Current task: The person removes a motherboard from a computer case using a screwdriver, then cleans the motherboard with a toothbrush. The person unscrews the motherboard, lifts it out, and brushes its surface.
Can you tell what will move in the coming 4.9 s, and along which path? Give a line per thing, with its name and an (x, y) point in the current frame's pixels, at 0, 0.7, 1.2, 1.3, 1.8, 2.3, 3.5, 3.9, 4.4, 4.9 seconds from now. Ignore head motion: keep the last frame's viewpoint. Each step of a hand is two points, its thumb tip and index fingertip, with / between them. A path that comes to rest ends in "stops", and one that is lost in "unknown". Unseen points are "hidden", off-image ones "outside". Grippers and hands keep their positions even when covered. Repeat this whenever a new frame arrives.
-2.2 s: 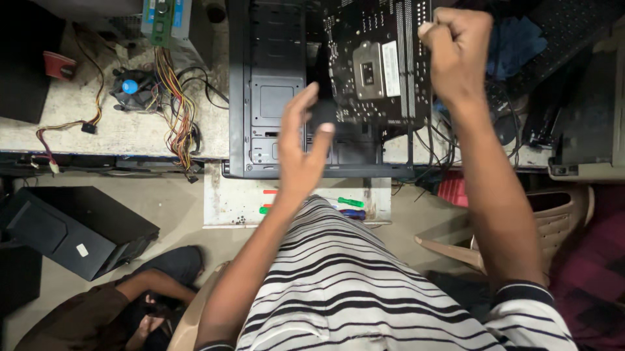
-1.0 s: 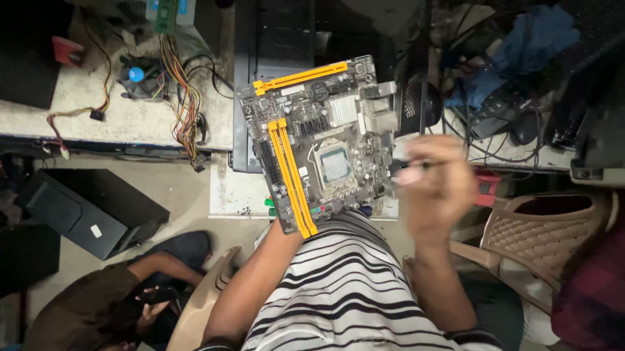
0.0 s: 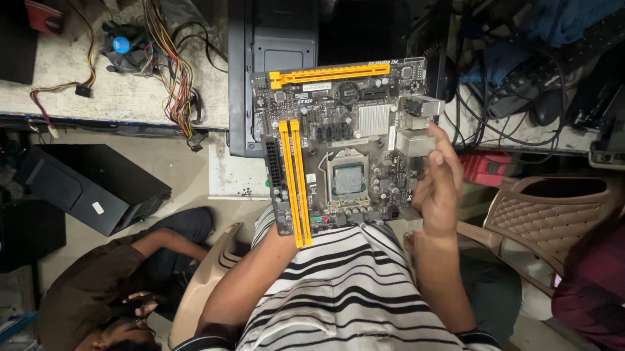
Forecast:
motherboard with yellow slots: (340, 148) (341, 148) (345, 149) (351, 151) (370, 142) (369, 145) (371, 142) (368, 142) (372, 142) (381, 136)
square CPU chip: (348, 179) (349, 180) (353, 178) (359, 179) (367, 172) (362, 174) (364, 173) (360, 172) (364, 173) (369, 163)
left hand: (318, 161)/(345, 163) (325, 164)/(349, 161) (322, 159)/(342, 152) (317, 150)/(335, 144) (302, 125)/(291, 89) (343, 151)/(310, 90) (382, 209)/(352, 143) (384, 215)/(349, 140) (379, 256)/(354, 144) (356, 278)/(346, 219)
right hand: (437, 151)/(424, 121) (440, 154)/(427, 121) (437, 151)/(427, 122) (431, 156)/(424, 130) (440, 158)/(445, 128) (433, 165)/(440, 138) (433, 162)/(435, 135) (429, 160)/(429, 137) (429, 162)/(431, 137) (439, 155)/(438, 128)

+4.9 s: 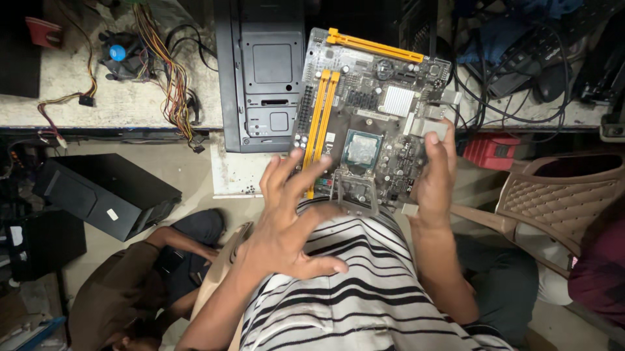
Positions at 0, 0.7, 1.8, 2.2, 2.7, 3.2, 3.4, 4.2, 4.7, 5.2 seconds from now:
motherboard with yellow slots: (372, 122) (364, 132) (353, 139) (349, 139) (348, 141) (349, 139) (366, 158) (402, 183) (366, 157) (365, 153)
square CPU chip: (362, 150) (361, 161) (355, 168) (360, 170) hidden hidden hidden hidden (580, 189) (411, 196)
left hand: (351, 269)/(339, 210) (275, 158)/(270, 107) (314, 178)/(316, 156) (315, 173)/(317, 155) (308, 175)/(314, 153) (299, 178)/(311, 152) (288, 202)/(310, 172) (291, 236)/(321, 193) (285, 199)/(304, 169) (317, 190)/(323, 166)
right hand: (433, 137)/(432, 110) (438, 144)/(440, 113) (360, 176)/(357, 155) (361, 174)/(364, 161) (379, 184)/(365, 174) (417, 179)/(403, 180) (500, 197)/(498, 195) (605, 216)/(612, 210) (595, 201)/(599, 196) (448, 185)/(442, 182)

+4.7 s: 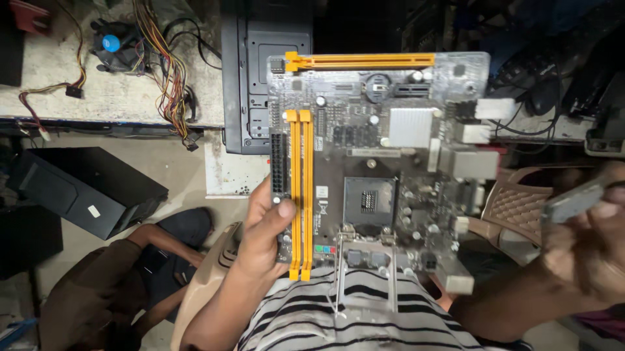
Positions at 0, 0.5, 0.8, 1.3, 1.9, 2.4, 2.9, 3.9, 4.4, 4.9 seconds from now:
square CPU chip: (572, 202) (420, 206) (386, 207) (383, 204) (383, 204) (381, 203) (380, 202) stops
left hand: (290, 204)/(309, 172) (323, 196)/(328, 170) (329, 198)/(333, 168) (329, 199)/(333, 167) (330, 199)/(335, 169) (330, 198)/(333, 171) (330, 199)/(333, 170) (330, 202)/(333, 173) (328, 201)/(330, 173) (327, 199)/(329, 168)
right hand: (586, 214)/(590, 210) (459, 197)/(454, 194) (422, 194)/(411, 194) (421, 200)/(405, 194) (418, 200)/(403, 194) (422, 198)/(402, 191) (420, 199)/(399, 191) (417, 201)/(399, 186) (411, 199)/(394, 180) (417, 193)/(395, 182)

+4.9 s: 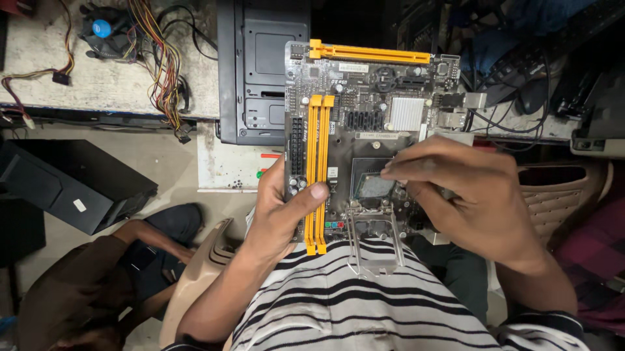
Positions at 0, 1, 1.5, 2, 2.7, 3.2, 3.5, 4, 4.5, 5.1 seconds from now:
motherboard with yellow slots: (370, 144) (368, 139) (367, 136) (364, 135) (362, 134) (363, 134) (361, 132) (357, 132) (359, 134) (368, 135)
square CPU chip: (375, 186) (373, 180) (373, 176) (370, 173) (369, 171) (371, 172) (370, 170) (367, 167) (366, 168) (366, 172)
left hand: (324, 189)/(326, 160) (322, 186)/(324, 154) (322, 184)/(324, 153) (322, 181)/(321, 149) (320, 181)/(322, 150) (323, 183)/(323, 149) (321, 182)/(321, 148) (316, 182)/(314, 150) (318, 179)/(316, 148) (325, 177)/(316, 131)
right hand: (413, 180)/(391, 170) (402, 179)/(386, 164) (400, 170)/(380, 162) (399, 167)/(378, 156) (397, 170)/(378, 155) (403, 170)/(380, 154) (400, 171)/(383, 155) (414, 196)/(404, 183) (434, 199)/(467, 178) (439, 166)/(441, 142)

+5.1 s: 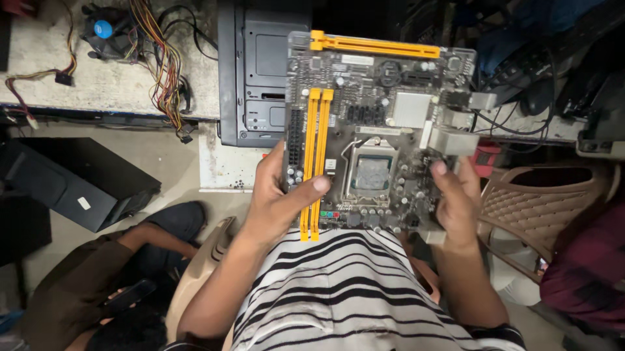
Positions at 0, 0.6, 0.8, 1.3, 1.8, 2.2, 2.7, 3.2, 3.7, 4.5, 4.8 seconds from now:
motherboard with yellow slots: (373, 137) (387, 138) (396, 127) (398, 128) (394, 145) (388, 155) (382, 155) (370, 151) (374, 145) (298, 89) (282, 89)
square CPU chip: (371, 174) (376, 175) (380, 168) (375, 169) (364, 181) (361, 188) (360, 189) (352, 186) (352, 178) (307, 124) (295, 121)
left hand: (329, 176)/(322, 131) (354, 190)/(348, 177) (355, 226)/(349, 213) (353, 188)/(297, 108) (343, 165)/(328, 132) (342, 164)/(332, 140) (338, 166)/(329, 152) (333, 169)/(328, 150) (328, 157)/(322, 149) (231, 116)/(259, 107) (216, 119)/(242, 105)
right hand: (445, 169)/(448, 145) (444, 176)/(450, 151) (450, 170)/(452, 147) (446, 177)/(457, 151) (424, 204)/(453, 172) (422, 209)/(453, 180) (417, 209)/(442, 179) (410, 207)/(433, 177) (413, 194)/(442, 157) (400, 127)/(398, 126) (327, 175)/(327, 173)

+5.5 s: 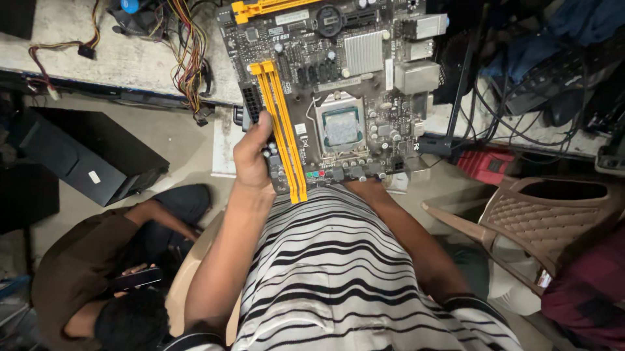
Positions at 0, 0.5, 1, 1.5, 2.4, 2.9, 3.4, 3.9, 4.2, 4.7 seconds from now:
motherboard with yellow slots: (327, 90) (320, 60) (333, 37) (333, 34) (342, 39) stops
square CPU chip: (341, 128) (343, 88) (358, 47) (358, 47) (366, 52) stops
white and blue toothbrush: hidden (356, 185) (385, 175) (395, 170) (410, 164) (403, 166) (388, 170) (399, 162) (409, 161) (402, 157)
left hand: (264, 116)/(289, 109) (268, 92)/(287, 88) (276, 82)/(287, 79) (279, 84)/(290, 83) (284, 88)/(292, 86) (286, 89)/(302, 75) (285, 90)/(299, 79) (283, 90)/(303, 74) (288, 91)/(289, 95) (292, 94)/(285, 82)
right hand: (333, 171)/(332, 153) (367, 193)/(367, 187) (390, 190)/(395, 179) (403, 187)/(409, 176) (407, 186)/(407, 170) (410, 183)/(410, 167) (403, 183)/(405, 165) (409, 180)/(411, 164) (412, 184)/(414, 167) (408, 187)/(402, 171)

